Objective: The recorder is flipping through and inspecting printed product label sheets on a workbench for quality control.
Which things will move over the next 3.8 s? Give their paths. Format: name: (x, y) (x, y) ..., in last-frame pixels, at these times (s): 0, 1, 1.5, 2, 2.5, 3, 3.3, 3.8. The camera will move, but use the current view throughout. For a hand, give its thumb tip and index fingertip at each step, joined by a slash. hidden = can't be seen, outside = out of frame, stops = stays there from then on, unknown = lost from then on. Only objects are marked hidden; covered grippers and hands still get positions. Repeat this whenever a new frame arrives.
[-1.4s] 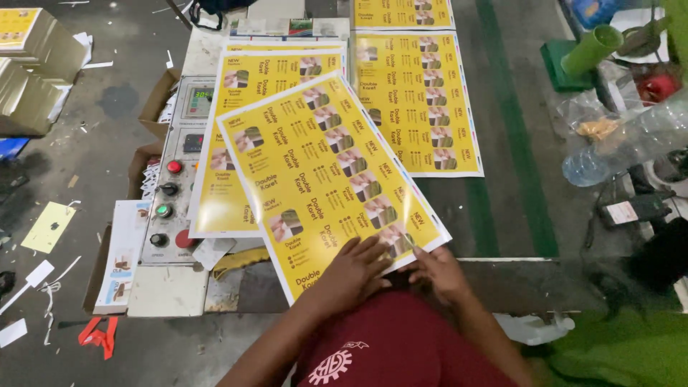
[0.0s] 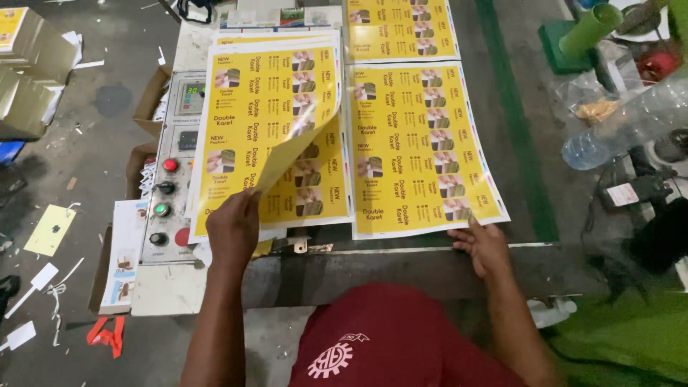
yellow printed label sheet: (419, 148) (391, 43) (391, 43) (391, 43) (391, 43) hidden hidden hidden
yellow printed label sheet: (269, 131) (422, 160) (431, 189) (417, 157) (403, 62) stops
yellow printed label sheet: hidden (271, 131) (271, 131) (267, 132) (300, 159) (383, 171) (435, 180) (433, 182)
yellow printed label sheet: hidden hidden hidden hidden (216, 176) (216, 176) (267, 129) (267, 133)
left hand: (257, 196)/(257, 195) (316, 242)/(312, 207) (283, 209)/(278, 207) (267, 207)/(271, 204) (365, 242)/(371, 231) (320, 230)/(321, 210) (285, 221)/(284, 209) (266, 197)/(265, 195)
right hand: (474, 223)/(472, 218) (475, 251)/(476, 238) (488, 281)/(489, 267) (467, 232)/(465, 231) (424, 252)/(420, 239) (467, 238)/(465, 233) (507, 260)/(505, 252) (493, 269)/(489, 264)

